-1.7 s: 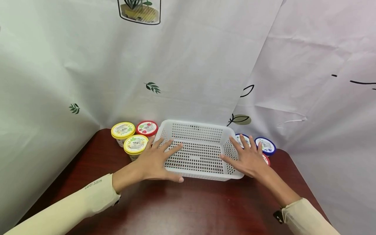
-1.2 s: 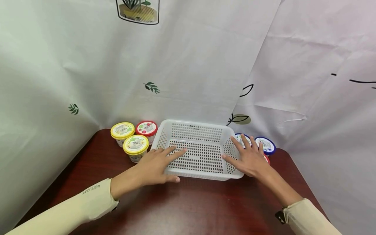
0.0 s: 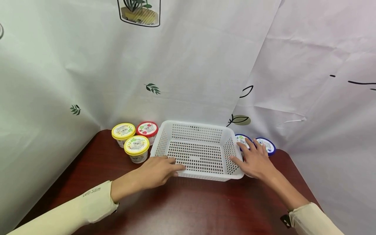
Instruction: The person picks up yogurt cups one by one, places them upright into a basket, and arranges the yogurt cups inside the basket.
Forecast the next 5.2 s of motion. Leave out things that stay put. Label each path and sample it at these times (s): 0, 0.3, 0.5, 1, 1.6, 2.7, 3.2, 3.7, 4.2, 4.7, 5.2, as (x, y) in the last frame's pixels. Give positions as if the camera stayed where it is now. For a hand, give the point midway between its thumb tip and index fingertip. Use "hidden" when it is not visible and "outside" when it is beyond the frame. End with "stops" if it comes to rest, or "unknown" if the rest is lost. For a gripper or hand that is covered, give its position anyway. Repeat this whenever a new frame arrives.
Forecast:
red-lidded yogurt cup: (258, 162) (258, 162) (258, 162) (258, 162) (254, 166) (257, 172) (259, 172) (260, 166) (259, 161) (256, 153) (248, 151)
right hand: (233, 151) (239, 151) (243, 151) (248, 159) (249, 160) (251, 167) (253, 166) (255, 163) (256, 156) (249, 147) (242, 144)

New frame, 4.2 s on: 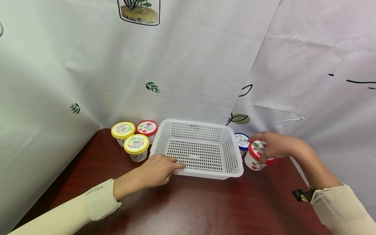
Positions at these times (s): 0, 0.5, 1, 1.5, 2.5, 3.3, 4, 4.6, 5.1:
red-lidded yogurt cup: (258, 156) (254, 147) (248, 144) (239, 145) (227, 154) (221, 160) (221, 162) stops
right hand: (255, 154) (248, 145) (241, 142) (234, 144) (221, 154) (214, 160) (213, 162) stops

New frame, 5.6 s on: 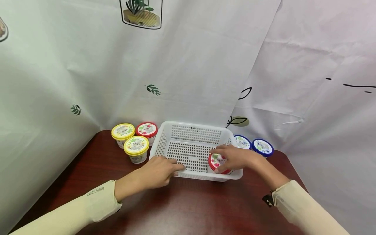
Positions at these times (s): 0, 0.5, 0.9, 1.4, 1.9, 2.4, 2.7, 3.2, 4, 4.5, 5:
right hand: (211, 164) (220, 158) (227, 156) (234, 154) (239, 155) (244, 154) (249, 154) (251, 155) (253, 151) (254, 150) (254, 147)

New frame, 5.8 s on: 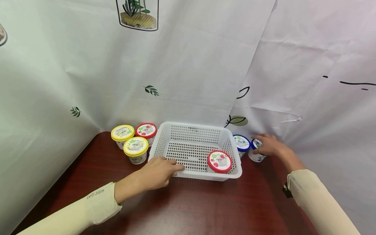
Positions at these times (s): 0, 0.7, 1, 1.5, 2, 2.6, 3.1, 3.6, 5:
blue-lidded yogurt cup: (258, 151) (259, 152) (261, 154) (264, 157) (260, 155) (256, 148) (252, 145) (245, 137) (225, 135)
right hand: (252, 146) (252, 147) (255, 151) (257, 155) (253, 153) (248, 147) (244, 142) (238, 134) (218, 131)

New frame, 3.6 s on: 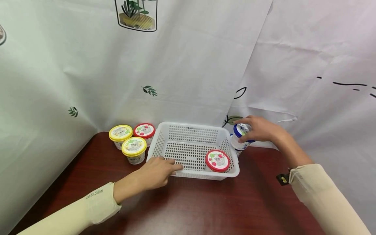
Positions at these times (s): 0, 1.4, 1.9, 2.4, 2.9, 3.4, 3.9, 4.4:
blue-lidded yogurt cup: (242, 136) (223, 134) (220, 137) (218, 139) (214, 142) stops
right hand: (235, 133) (216, 131) (212, 133) (210, 137) (205, 140) (204, 141) (204, 141) (207, 139)

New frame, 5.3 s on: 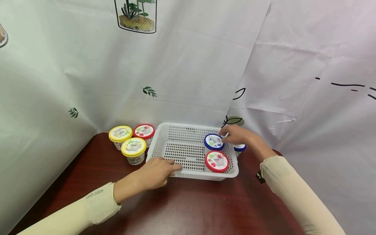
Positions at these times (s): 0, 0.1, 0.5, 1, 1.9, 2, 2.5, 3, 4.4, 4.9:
blue-lidded yogurt cup: (239, 147) (239, 147) (239, 147) (239, 147) (239, 147) (239, 147) (234, 144) (236, 145) (247, 138) (244, 135)
right hand: (218, 139) (220, 139) (224, 139) (229, 140) (231, 144) (230, 144) (228, 144) (230, 146) (242, 137) (237, 134)

